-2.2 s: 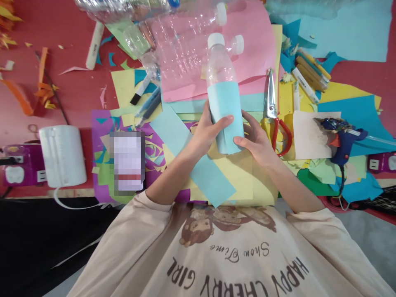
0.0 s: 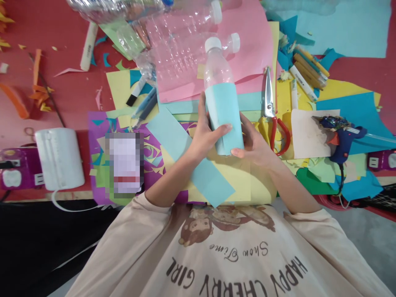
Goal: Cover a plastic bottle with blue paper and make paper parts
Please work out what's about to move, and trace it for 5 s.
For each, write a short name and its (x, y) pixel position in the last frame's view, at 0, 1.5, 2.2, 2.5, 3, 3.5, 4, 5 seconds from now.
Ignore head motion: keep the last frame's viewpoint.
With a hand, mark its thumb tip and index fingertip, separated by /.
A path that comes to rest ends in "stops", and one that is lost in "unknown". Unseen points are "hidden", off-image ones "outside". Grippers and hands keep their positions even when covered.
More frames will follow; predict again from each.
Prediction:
plastic bottle wrapped in blue paper: (222, 98) (212, 84) stops
light blue paper strip: (195, 160) (206, 153) (218, 155) (220, 152) (223, 151) (227, 131) (228, 137) (232, 141)
left hand: (231, 127)/(205, 87) (208, 127)/(213, 114) (205, 138)/(194, 108) (206, 128)/(210, 117) (216, 113)/(218, 105) (211, 113)/(215, 95) (227, 126)/(221, 109) (223, 125)/(224, 117)
right hand: (230, 150)/(233, 109) (229, 190)/(221, 173) (235, 186)/(230, 175) (252, 164)/(241, 155) (236, 185)/(229, 182) (232, 136)/(244, 144) (239, 121)/(246, 112) (241, 122)/(243, 118)

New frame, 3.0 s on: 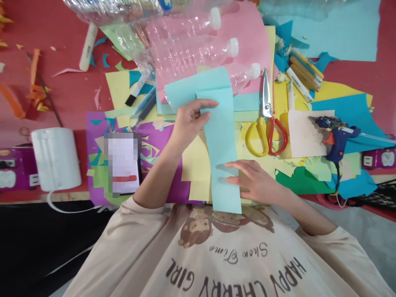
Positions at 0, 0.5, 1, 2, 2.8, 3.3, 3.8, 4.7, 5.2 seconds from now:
light blue paper strip: (222, 149) (226, 130) (227, 136) (230, 141) (230, 142) (230, 142) (229, 143) (227, 147) (227, 148)
left hand: (214, 113)/(217, 106) (210, 112)/(214, 95) (225, 125)/(220, 109) (222, 125)/(222, 117) (224, 122)/(225, 119) (224, 122)/(225, 119) (223, 123)/(224, 122) (225, 129)/(228, 121) (224, 128)/(228, 124)
right hand: (235, 184)/(228, 182) (230, 136)/(242, 143) (238, 120)/(244, 112) (240, 122)/(241, 117) (240, 122)/(241, 120) (240, 122)/(242, 121) (241, 121)/(243, 124) (237, 126)/(235, 126) (238, 127)/(234, 126)

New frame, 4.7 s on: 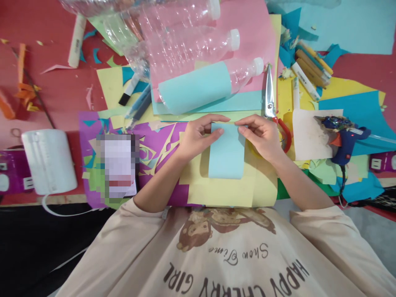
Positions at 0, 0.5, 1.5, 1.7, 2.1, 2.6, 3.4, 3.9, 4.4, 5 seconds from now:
light blue paper strip: (227, 150) (227, 152) (239, 109) (234, 105) (236, 103) (238, 101) (238, 100) (238, 100) (238, 99) (240, 105)
left hand: (224, 131)/(228, 122) (224, 130)/(228, 125) (215, 124)/(206, 95) (197, 106)/(184, 87) (203, 110)/(186, 98) (208, 111)/(206, 111) (204, 114)/(199, 97) (203, 116)/(198, 88) (208, 122)/(199, 85) (204, 127)/(180, 74)
right hand: (238, 128)/(235, 127) (238, 129)/(235, 127) (276, 100)/(276, 112) (268, 103)/(269, 115) (271, 103)/(269, 112) (274, 102)/(272, 110) (273, 101)/(270, 110) (273, 100)/(271, 111) (274, 100)/(271, 110) (274, 96)/(273, 105)

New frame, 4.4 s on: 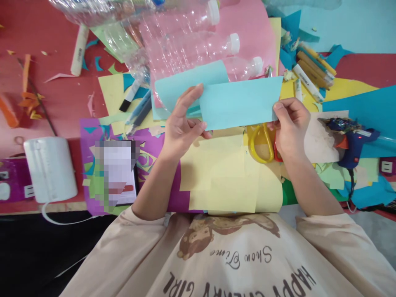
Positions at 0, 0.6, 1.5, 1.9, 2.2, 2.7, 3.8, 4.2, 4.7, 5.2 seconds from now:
light blue paper strip: (239, 103) (242, 109) (231, 154) (232, 153) (232, 153) (231, 154) stops
white marker pen: (134, 89) (134, 89) (134, 89) (134, 89) (134, 89) (134, 89) (213, 162) (238, 186) (238, 186) (241, 172)
scissors with red and yellow handles: (271, 121) (271, 121) (271, 121) (271, 121) (271, 121) (271, 121) (271, 121) (271, 121) (272, 110) (270, 95)
left hand: (208, 127)/(199, 90) (205, 132)/(179, 80) (246, 202)/(256, 174) (243, 200)/(254, 175) (243, 200)/(254, 174) (247, 202)/(252, 175) unknown
right hand: (276, 103)/(273, 113) (277, 99)/(275, 108) (232, 126)/(233, 133) (233, 125)/(234, 132) (233, 126)/(234, 132) (235, 152)/(227, 153) (232, 163)/(227, 151) (240, 157)/(230, 151) (256, 146)/(253, 132) (246, 168)/(239, 149)

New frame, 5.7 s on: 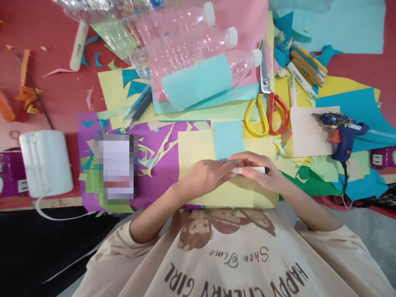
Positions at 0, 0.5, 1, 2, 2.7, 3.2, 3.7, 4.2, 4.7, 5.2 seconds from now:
white marker pen: (248, 170) (265, 155) (272, 129) (263, 121) (241, 139) (238, 141) (237, 140) (241, 137) (246, 134) (254, 131)
left hand: (234, 174)/(230, 171) (204, 146)/(209, 135) (240, 189)/(254, 168) (218, 148)/(223, 135) (217, 148)/(216, 119) stops
right hand: (241, 170)/(228, 162) (266, 154)/(254, 152) (262, 124)/(253, 122) (270, 108)/(246, 111) (226, 141)/(225, 141) (224, 143)/(222, 142) (223, 142)/(221, 142) (227, 138)/(225, 137) (233, 133)/(232, 136) (237, 131)/(239, 135)

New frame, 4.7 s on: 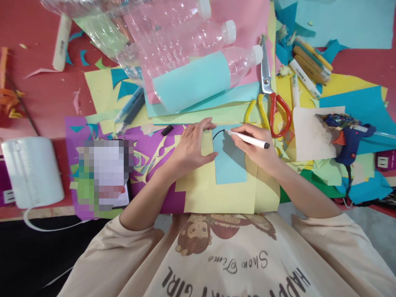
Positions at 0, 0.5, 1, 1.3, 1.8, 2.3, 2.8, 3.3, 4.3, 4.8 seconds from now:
white marker pen: (247, 139) (254, 136) (259, 135) (263, 135) (268, 135) (270, 135) (289, 128) (273, 124) (256, 134) (254, 135)
black marker cap: (167, 130) (167, 130) (167, 130) (167, 130) (167, 130) (167, 130) (167, 130) (170, 130) (224, 139) (223, 140)
left hand: (215, 152)/(214, 120) (214, 152)/(214, 120) (214, 152)/(213, 120) (214, 152)/(214, 120) (214, 152)/(214, 120) (214, 152)/(213, 121) (212, 143)/(216, 133) (175, 133)/(171, 133) (227, 143)/(226, 138) (228, 141)/(225, 139)
right hand: (232, 138)/(231, 139) (237, 134)/(238, 139) (242, 134)/(243, 139) (244, 133)/(245, 140) (249, 134)/(252, 142) (252, 137)/(254, 144) (265, 124)/(266, 132) (264, 120)/(257, 122) (246, 135)/(245, 137) (243, 136)/(244, 136)

